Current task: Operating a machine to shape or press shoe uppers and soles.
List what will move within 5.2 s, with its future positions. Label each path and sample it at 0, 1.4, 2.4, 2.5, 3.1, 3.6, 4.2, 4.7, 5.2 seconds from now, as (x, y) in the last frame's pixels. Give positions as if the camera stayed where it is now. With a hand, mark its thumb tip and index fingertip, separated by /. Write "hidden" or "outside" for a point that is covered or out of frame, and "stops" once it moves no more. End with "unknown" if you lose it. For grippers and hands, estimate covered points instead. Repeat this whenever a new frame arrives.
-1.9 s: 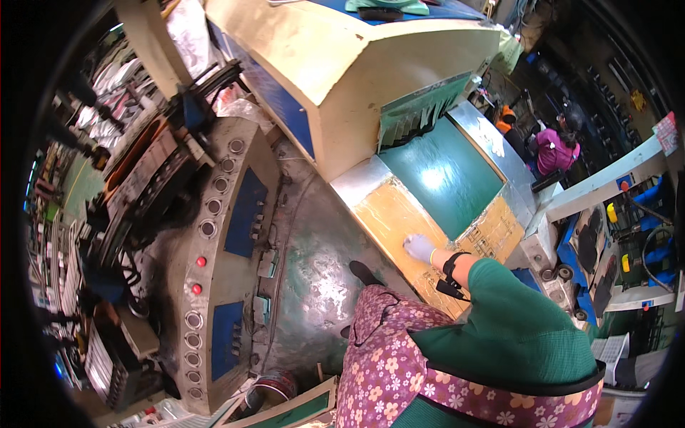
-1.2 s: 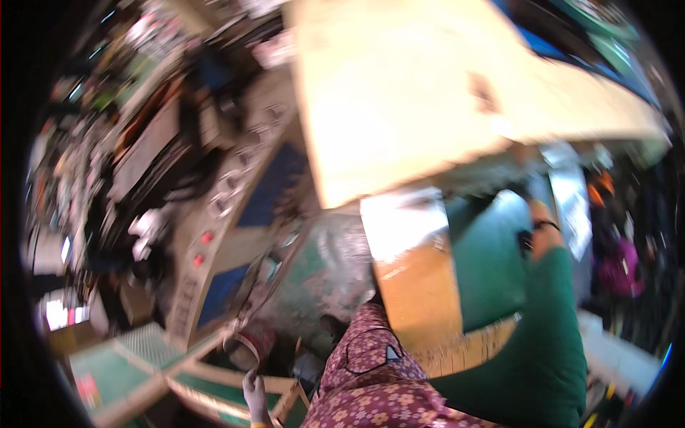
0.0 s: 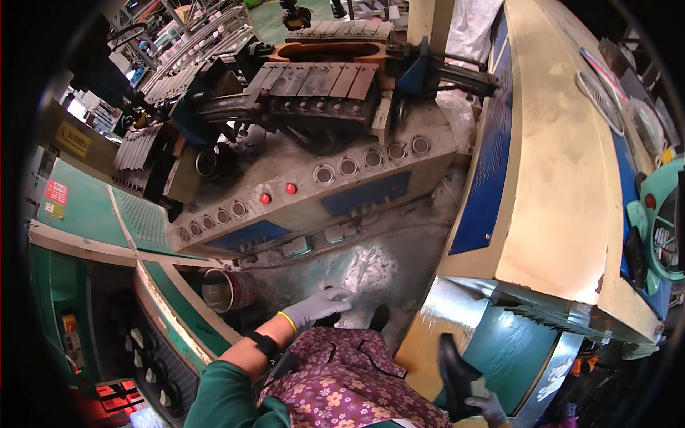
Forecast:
black shoe on a pale green last: (460, 377) (336, 40) (334, 53) (315, 46) (315, 46) (315, 46) hidden hidden hidden
left hand: (349, 306)/(349, 295) (235, 231)/(247, 227) (255, 296)/(262, 295) (215, 298)/(215, 298) (204, 342)/(190, 347) (207, 343)/(191, 347) (186, 320)/(168, 328) (187, 320)/(168, 325) (187, 315)/(168, 321)
right hand: (466, 402)/(469, 390) (352, 34)/(363, 30) (358, 56)/(364, 41) (333, 38)/(344, 37) (386, 240)/(400, 259) (339, 250)/(359, 262) (181, 163)/(186, 165) (189, 136)/(197, 119) (176, 125)/(183, 120)

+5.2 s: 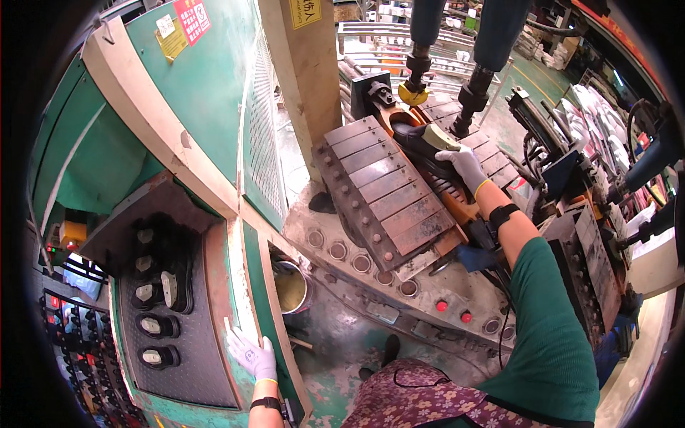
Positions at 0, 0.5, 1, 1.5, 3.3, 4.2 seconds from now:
black shoe on a pale green last: (428, 147) (442, 173) (249, 378) (162, 386) (164, 373) (164, 373)
left hand: (264, 341)/(233, 329) (265, 339)/(251, 331) (200, 377)/(219, 359) (149, 390)/(148, 387) (372, 418)/(372, 411) outside
right hand: (440, 155)/(443, 152) (484, 177)/(479, 172) (287, 396)/(287, 367) (175, 398)/(163, 377) outside outside

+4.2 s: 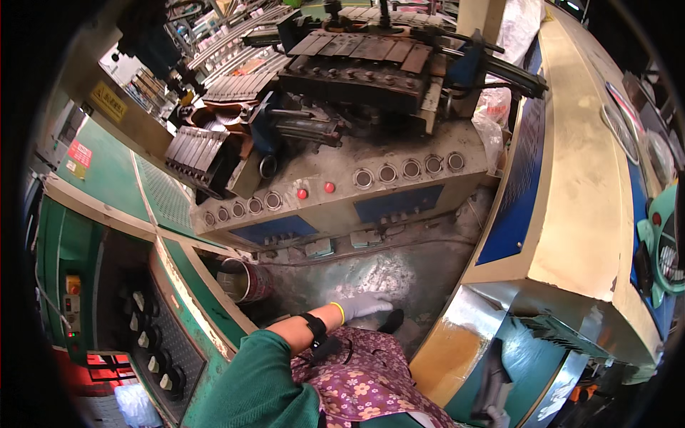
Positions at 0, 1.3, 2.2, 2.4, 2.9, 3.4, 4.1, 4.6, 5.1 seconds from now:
black shoe on a pale green last: hidden hidden hidden hidden hidden hidden (358, 51) (358, 51) (368, 66)
black shoe on a pale green last: (492, 383) (199, 118) (206, 122) (208, 118) hidden hidden (193, 101) stops
left hand: (390, 309)/(389, 302) (182, 283)/(174, 286) (183, 292)/(174, 294) (184, 289)/(175, 291) (183, 277)/(174, 279) (188, 279)/(173, 278) (193, 282)/(174, 279) (236, 256)/(231, 248) (288, 335)/(289, 334)
right hand: (488, 410)/(490, 404) (214, 116)/(224, 109) (225, 127)/(231, 111) (227, 124)/(232, 108) (300, 225)/(289, 220) (393, 288)/(396, 287) (353, 259)/(359, 266) (375, 64)/(381, 56) (394, 78)/(395, 59)

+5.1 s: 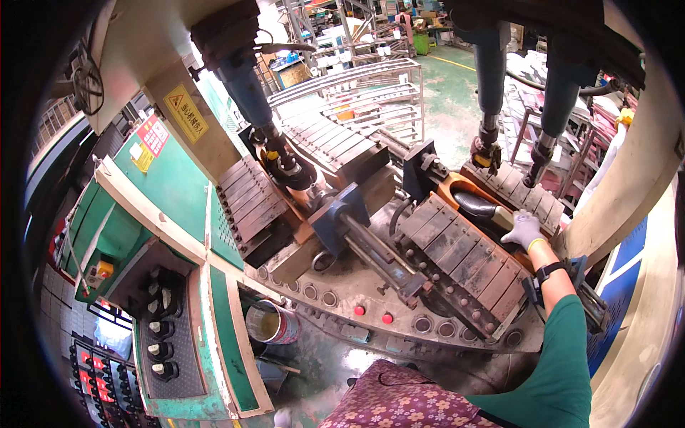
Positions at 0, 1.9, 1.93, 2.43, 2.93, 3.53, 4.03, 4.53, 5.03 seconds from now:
black shoe on a pale green last: (487, 212) (186, 349) (186, 348) hidden hidden (176, 339) stops
left hand: (290, 408)/(291, 407) (168, 336)/(179, 335) (169, 335)/(179, 334) (199, 321)/(201, 312) (306, 389)/(313, 380) (310, 416)/(311, 407) (329, 410)/(332, 402) (343, 415)/(347, 408) (358, 427)/(360, 421)
right hand: (505, 242)/(517, 215) (283, 414)/(288, 395) (284, 415)/(291, 397) outside outside outside outside outside outside

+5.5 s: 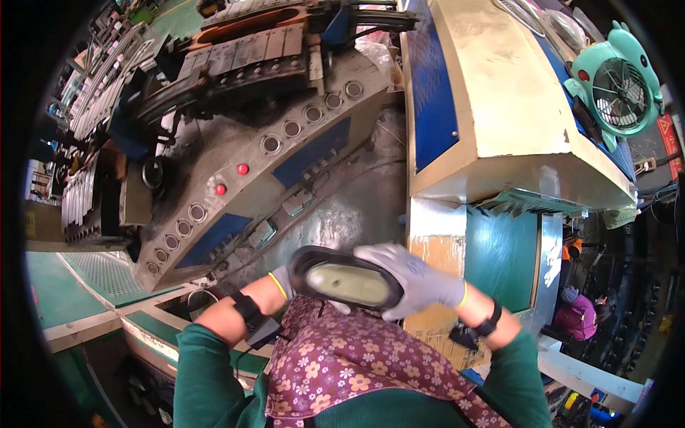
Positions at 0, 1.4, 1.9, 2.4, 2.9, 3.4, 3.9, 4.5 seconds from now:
black shoe on a pale green last: (345, 280) (247, 10) (239, 31) (235, 35) (242, 20) (242, 20) (242, 20) hidden
left hand: (334, 240)/(360, 262) (243, 230)/(244, 226) (275, 309)/(279, 307) (266, 291)/(264, 287) (198, 340)/(189, 342) (206, 358)/(187, 359) (208, 355)/(186, 357) (175, 336)/(162, 337)
right hand: (388, 312)/(364, 254) (267, 2)/outside (266, 26)/(258, 15) (266, 29)/(257, 17) (241, 42)/(251, 47) (378, 242)/(380, 236) (335, 217)/(339, 215) (113, 165)/(113, 153)

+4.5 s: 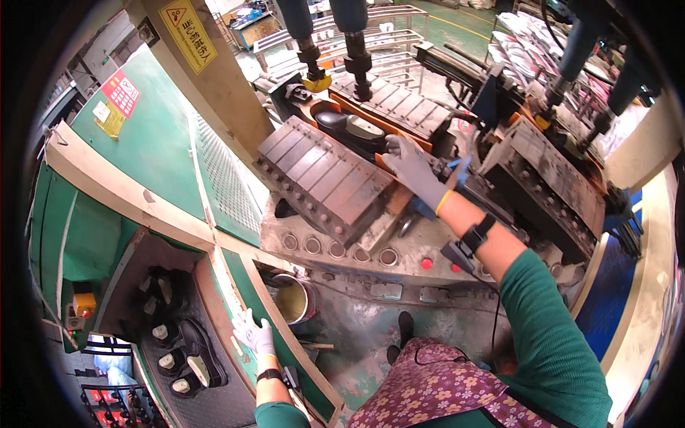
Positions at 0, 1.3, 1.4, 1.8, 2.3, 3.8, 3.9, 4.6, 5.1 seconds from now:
black shoe on a pale green last: (353, 131) (364, 139) (342, 164) (231, 384) (206, 398) (201, 411) stops
left hand: (263, 325)/(247, 312) (262, 314)/(249, 309) (254, 321)/(243, 316) (206, 400)/(210, 374) (210, 411)/(191, 412) (274, 362)/(257, 351) (274, 362)/(257, 351) (281, 357)/(263, 345) (287, 358)/(284, 348)
right hand: (381, 162)/(386, 146) (397, 143)/(387, 142) (393, 180)/(385, 175) (272, 403)/(249, 372) (300, 426)/(293, 410) (398, 183)/(397, 182) (398, 183)/(397, 181) (454, 415)/(458, 412) outside

